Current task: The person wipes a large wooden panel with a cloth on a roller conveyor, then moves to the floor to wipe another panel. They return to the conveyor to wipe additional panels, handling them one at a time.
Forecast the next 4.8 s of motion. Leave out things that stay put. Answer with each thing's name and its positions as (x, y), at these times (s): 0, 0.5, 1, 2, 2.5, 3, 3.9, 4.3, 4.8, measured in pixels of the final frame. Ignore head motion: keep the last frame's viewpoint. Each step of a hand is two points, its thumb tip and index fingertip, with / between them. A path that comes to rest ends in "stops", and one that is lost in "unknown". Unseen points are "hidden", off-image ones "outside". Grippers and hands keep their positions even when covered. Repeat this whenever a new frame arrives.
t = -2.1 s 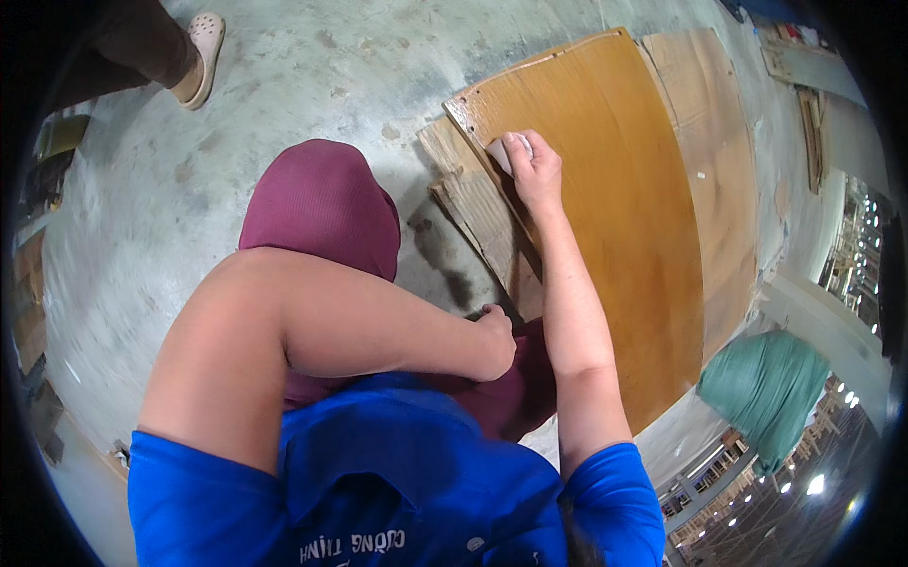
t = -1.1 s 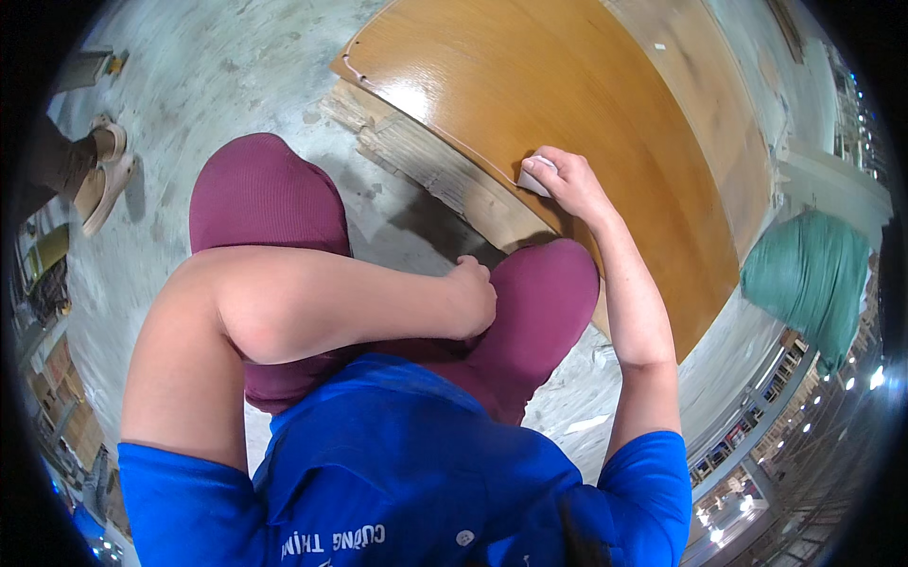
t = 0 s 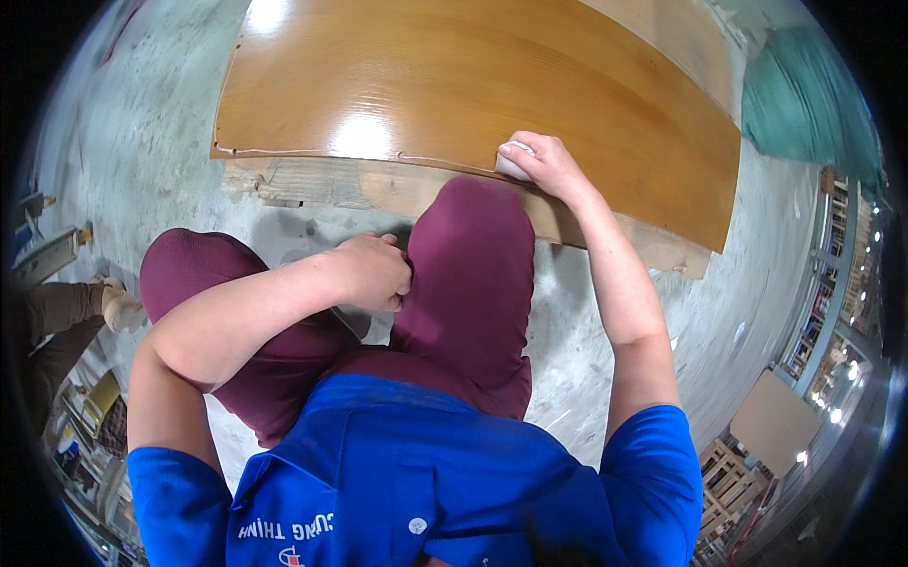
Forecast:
small plastic bag of white glue: (514, 162) (596, 191) (589, 193) (666, 240) (675, 240) (712, 260) (719, 256) (723, 239) (735, 199)
left hand: (394, 306)/(390, 296) (409, 307)/(405, 297) (437, 275)/(434, 262) (617, 136)/(622, 114) (612, 134)/(619, 114) (609, 135)/(616, 113) (608, 136)/(615, 114) stops
right hand: (505, 148)/(509, 153) (593, 176)/(589, 180) (592, 182)/(585, 185) (676, 230)/(668, 233) (686, 234)/(678, 238) (722, 259)/(716, 260) (731, 254)/(724, 259) (735, 237)/(728, 243) (745, 194)/(739, 199)

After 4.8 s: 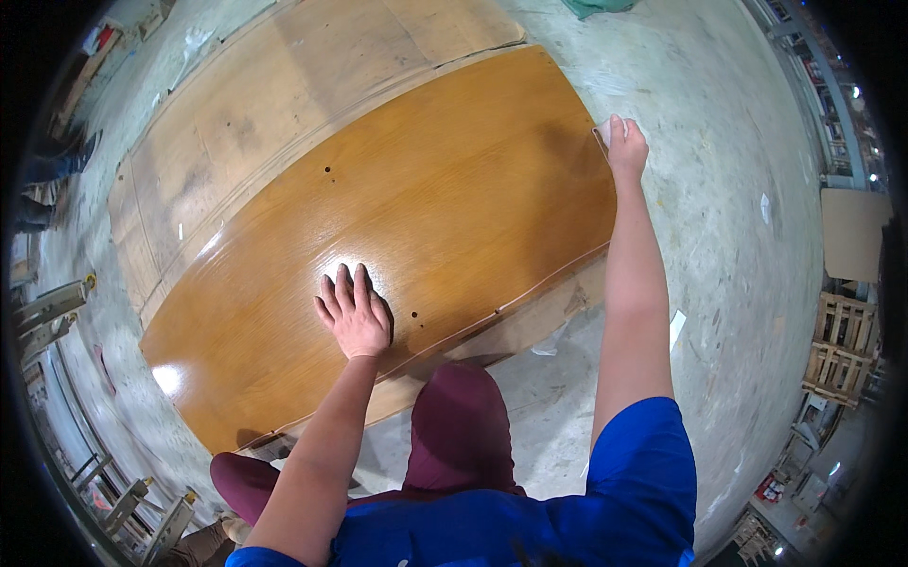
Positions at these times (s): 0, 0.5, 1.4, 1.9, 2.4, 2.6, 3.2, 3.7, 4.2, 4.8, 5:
small plastic bag of white glue: (610, 132) (598, 115) (560, 60) (377, 147) (349, 157) (348, 158) (388, 228) (439, 303) (445, 337) (361, 514) (361, 530)
left hand: (371, 294)/(359, 266) (372, 298)/(360, 269) (379, 306)/(364, 277) (381, 297)/(365, 266) (381, 290)/(363, 260) (379, 289)/(361, 259) (365, 289)/(346, 259) (359, 285)/(343, 255) (248, 399)/(245, 380) (265, 465)/(266, 453) (279, 491)/(281, 482)
right hand: (614, 115)/(619, 121) (601, 99)/(608, 106) (559, 42)/(570, 51) (390, 120)/(377, 131) (340, 135)/(352, 140) (338, 138)/(351, 141) (381, 211)/(392, 212) (439, 288)/(448, 292) (446, 319)/(455, 325) (363, 479)/(328, 513) (357, 501)/(336, 527)

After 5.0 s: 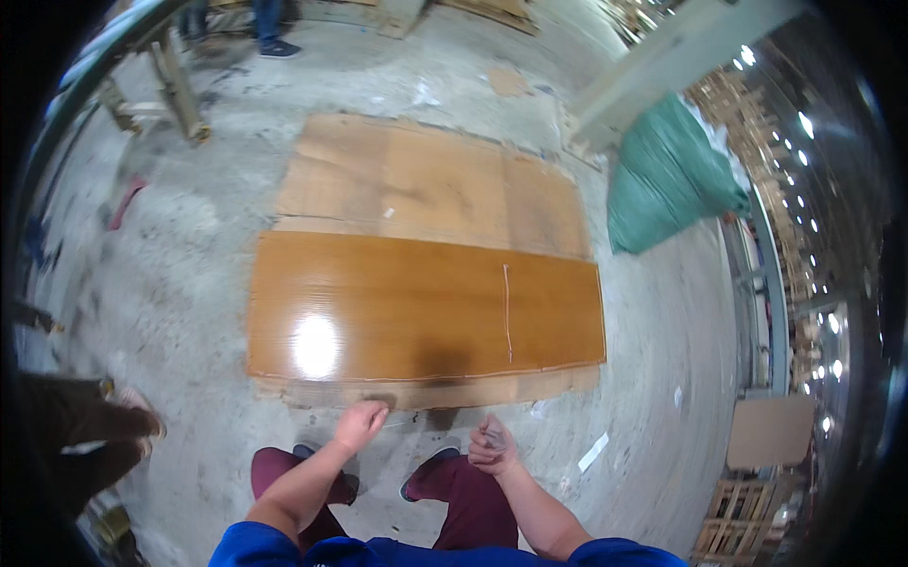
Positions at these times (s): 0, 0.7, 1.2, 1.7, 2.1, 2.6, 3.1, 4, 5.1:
small plastic bag of white glue: (491, 437) (596, 508) (741, 451) (741, 446) (765, 378) (757, 344) (748, 284) (742, 314) (716, 391)
left hand: (389, 415)/(387, 412) outside (574, 496)/(556, 499) (681, 367)/(671, 361) (687, 438)/(673, 441) (719, 355)/(708, 354) (712, 421)/(700, 425) (703, 445)/(690, 442) (692, 517)/(684, 517)
right hand: (494, 416)/(483, 426) (593, 460)/(591, 511) (743, 434)/(747, 441) (742, 440)/(744, 434) (764, 372)/(768, 369) (756, 335)/(757, 334) (749, 272)/(749, 277) (746, 301)/(740, 305) (725, 360)/(720, 400)

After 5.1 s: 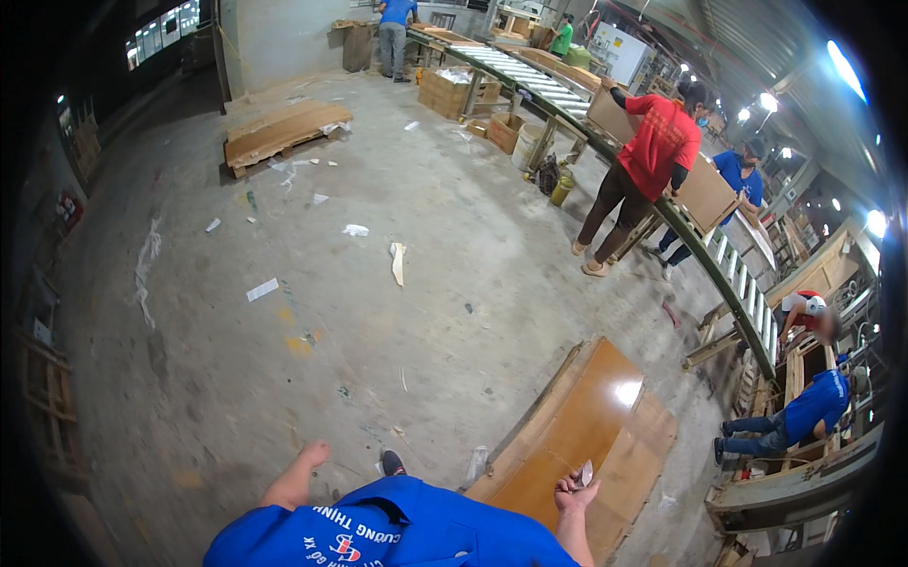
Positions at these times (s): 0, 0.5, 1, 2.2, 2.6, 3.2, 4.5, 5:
small plastic bag of white glue: (582, 475) (589, 461) (596, 495) (562, 283) (492, 165) (514, 155) (516, 96) (521, 82)
left hand: (337, 446)/(336, 445) (298, 450)/(300, 455) (295, 375)/(293, 376) (320, 311)/(318, 319) (367, 305)/(366, 312) (412, 128)/(411, 131) (455, 83)/(456, 86) (461, 89)/(459, 92)
right hand: (606, 478)/(588, 464) (615, 468)/(591, 453) (619, 504)/(602, 485) (566, 282)/(560, 272) (493, 163)/(485, 160) (516, 154)/(510, 148) (519, 97)/(516, 92) (525, 83)/(521, 80)

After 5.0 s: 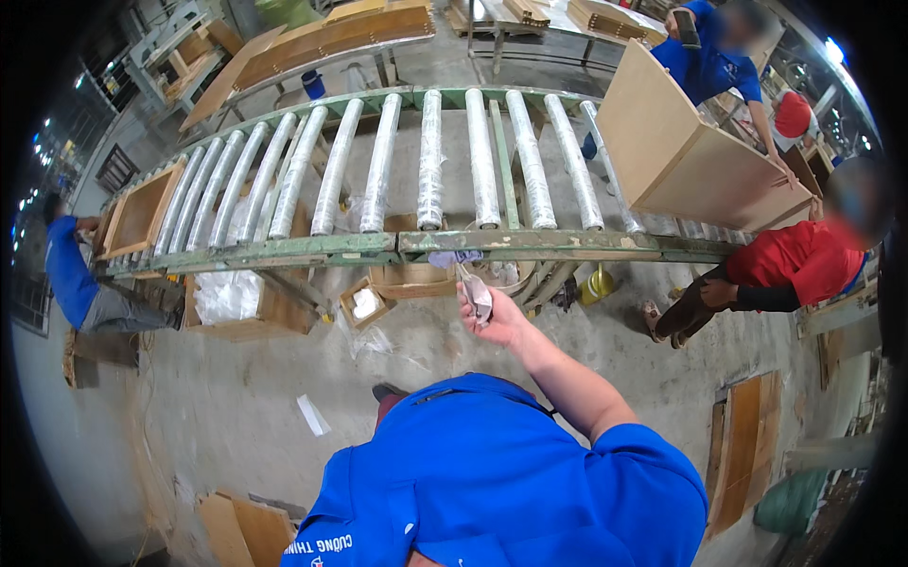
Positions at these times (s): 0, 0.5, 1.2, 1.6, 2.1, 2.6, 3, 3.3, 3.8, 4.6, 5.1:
small plastic bag of white glue: (475, 296) (506, 302) (536, 271) (516, 272) (510, 286) hidden hidden hidden hidden hidden hidden
left hand: (371, 432)/(371, 431) (299, 342)/(302, 342) (321, 359)/(322, 360) (336, 368)/(337, 369) (337, 374)/(338, 374) (331, 394)/(335, 396) (318, 365)/(322, 366) (302, 252)/(300, 248) (322, 230)/(318, 241) stops
right hand: (482, 283)/(465, 284) (511, 295)/(500, 287) (549, 271)/(530, 259) (544, 256)/(523, 259) (522, 268)/(521, 268) (490, 223)/(494, 220) (386, 221)/(394, 204) (390, 224)/(403, 209) (386, 231)/(400, 236) (411, 211)/(421, 212) (463, 219)/(472, 224)

